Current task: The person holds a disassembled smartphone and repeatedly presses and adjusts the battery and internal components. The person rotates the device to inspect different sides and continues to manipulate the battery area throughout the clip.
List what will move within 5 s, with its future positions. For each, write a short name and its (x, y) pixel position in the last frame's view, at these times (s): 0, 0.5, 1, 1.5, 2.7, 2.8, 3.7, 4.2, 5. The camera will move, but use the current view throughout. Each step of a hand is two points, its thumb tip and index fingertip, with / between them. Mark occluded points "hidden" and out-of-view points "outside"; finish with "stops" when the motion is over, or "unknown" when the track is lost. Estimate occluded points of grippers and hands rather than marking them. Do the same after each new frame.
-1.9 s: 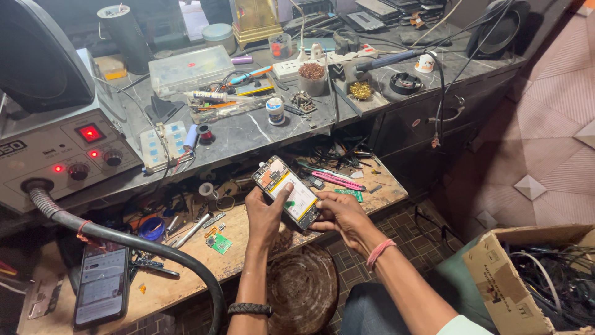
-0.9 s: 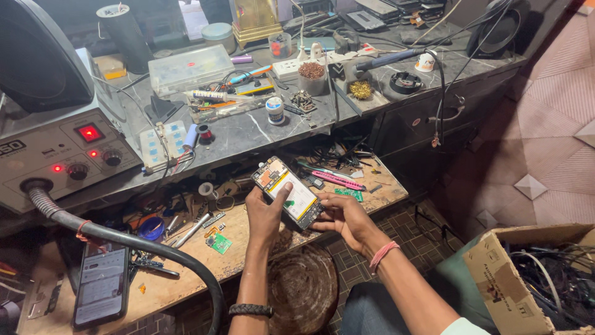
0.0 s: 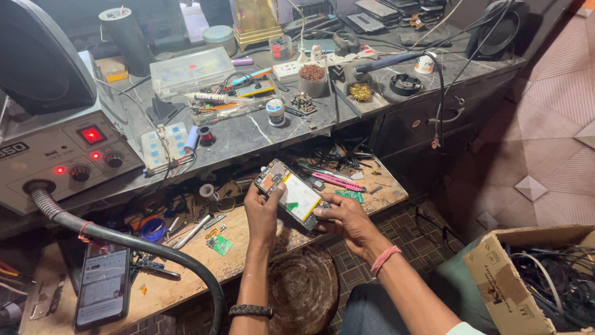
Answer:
left hand: (282, 186)/(278, 177) (287, 193)/(268, 175) (309, 191)/(303, 172) (312, 210)/(305, 175) (307, 220)/(302, 182) (307, 221)/(301, 181) (307, 221)/(305, 183) (308, 218)/(308, 179) (294, 191)/(281, 179)
right hand: (317, 211)/(312, 199) (318, 195)/(329, 177) (309, 196)/(313, 178) (325, 180)/(315, 182) (324, 183)/(323, 176) (323, 188)/(319, 177) (319, 185)/(324, 183) (322, 183)/(317, 182) (320, 183)/(315, 180)

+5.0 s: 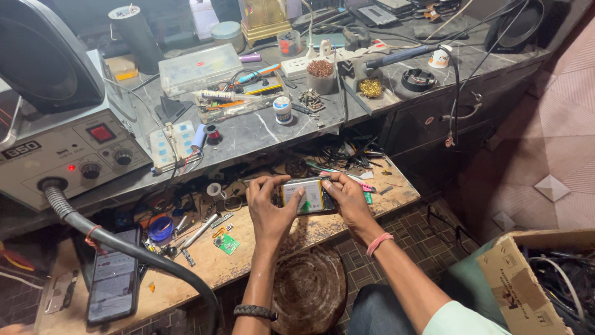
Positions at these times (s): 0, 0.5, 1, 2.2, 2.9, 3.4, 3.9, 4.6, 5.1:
left hand: (300, 191)/(287, 179) (300, 193)/(286, 184) (302, 192)/(286, 184) (301, 194)/(286, 184) (302, 194)/(283, 184) (303, 194)/(282, 182) (289, 189)/(268, 176) stops
right hand: (327, 183)/(322, 180) (325, 184)/(320, 178) (324, 183)/(321, 179) (323, 183)/(318, 179) (328, 184)/(319, 177) (325, 182)/(321, 179) (315, 188)/(319, 178) stops

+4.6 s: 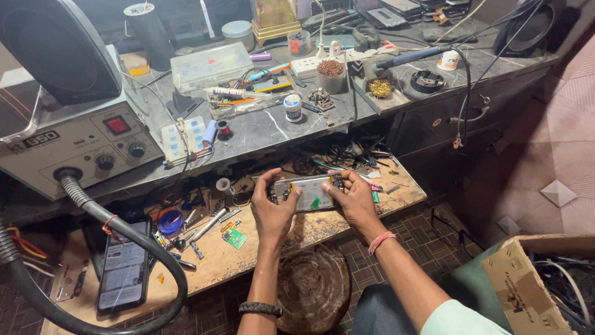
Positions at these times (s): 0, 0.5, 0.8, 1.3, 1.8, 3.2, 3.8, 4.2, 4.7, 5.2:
disassembled smartphone with exposed battery: (309, 194) (309, 193) (309, 193) (308, 195) (303, 211) (305, 224) stops
left hand: (300, 190)/(280, 171) (299, 189)/(281, 174) (299, 189)/(282, 174) (280, 189)/(273, 174) (278, 210)/(274, 197) (300, 245)/(297, 225) (301, 244)/(297, 226) (300, 243)/(295, 222) (299, 244)/(293, 223) (297, 244)/(293, 219)
right hand: (324, 186)/(329, 176) (324, 185)/(330, 175) (324, 184)/(329, 175) (325, 186)/(328, 175) (318, 199)/(318, 188) (323, 206)/(325, 196) (334, 230)/(327, 195) (332, 234)/(328, 196) (329, 225)/(325, 212) (327, 226)/(325, 212)

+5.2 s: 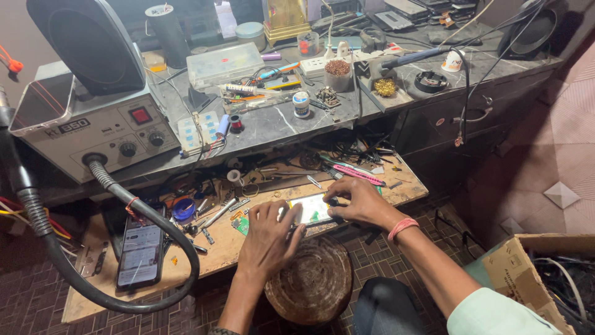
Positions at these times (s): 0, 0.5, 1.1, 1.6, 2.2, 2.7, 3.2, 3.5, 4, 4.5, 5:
left hand: (300, 229)/(297, 205) (318, 236)/(313, 208) (319, 234)/(314, 208) (318, 234)/(313, 209) (318, 233)/(312, 207) (317, 233)/(311, 207) (307, 219)/(312, 210) (289, 217)/(291, 208) (295, 224)/(291, 221) (310, 227)/(309, 197) (317, 232)/(310, 190)
right hand: (329, 213)/(328, 201) (335, 207)/(329, 191) (341, 203)/(330, 193) (341, 214)/(325, 196) (340, 208)/(327, 192) (340, 208)/(327, 194) (331, 218)/(330, 182) (344, 204)/(343, 187) (346, 202)/(344, 195) (326, 224)/(336, 193) (339, 192)/(337, 186)

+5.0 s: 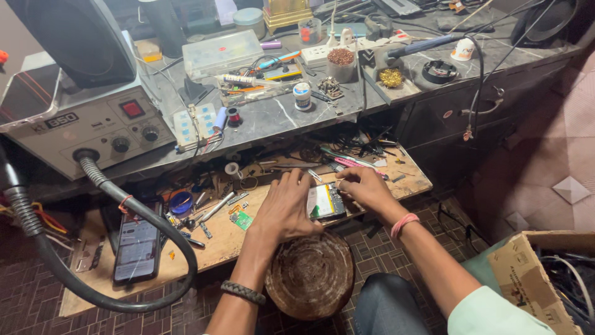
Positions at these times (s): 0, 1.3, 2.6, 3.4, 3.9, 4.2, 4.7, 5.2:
right hand: (340, 185)/(339, 180) (331, 188)/(327, 181) (331, 187)/(326, 179) (335, 185)/(328, 178) (331, 186)/(327, 178) (331, 187)/(336, 176) (337, 184)/(336, 177) (332, 185)/(342, 178)

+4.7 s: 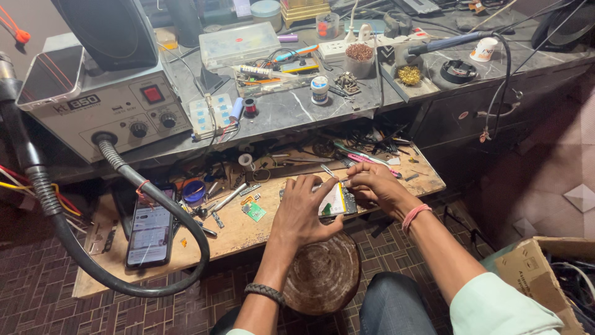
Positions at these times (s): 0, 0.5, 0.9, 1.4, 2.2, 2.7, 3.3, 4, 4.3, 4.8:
small dark phone speaker cover: (350, 163) (350, 163) (350, 163) (350, 163) (350, 163) (350, 163) (351, 162) (358, 189) (352, 195) (348, 196)
right hand: (351, 182)/(350, 175) (346, 182)/(356, 176) (345, 182)/(361, 174) (350, 182)/(357, 175) (361, 167)/(353, 169) (393, 163)/(387, 162) (349, 170)/(353, 157) (367, 197)/(367, 195) (363, 204)/(361, 202) (356, 204)/(356, 204)

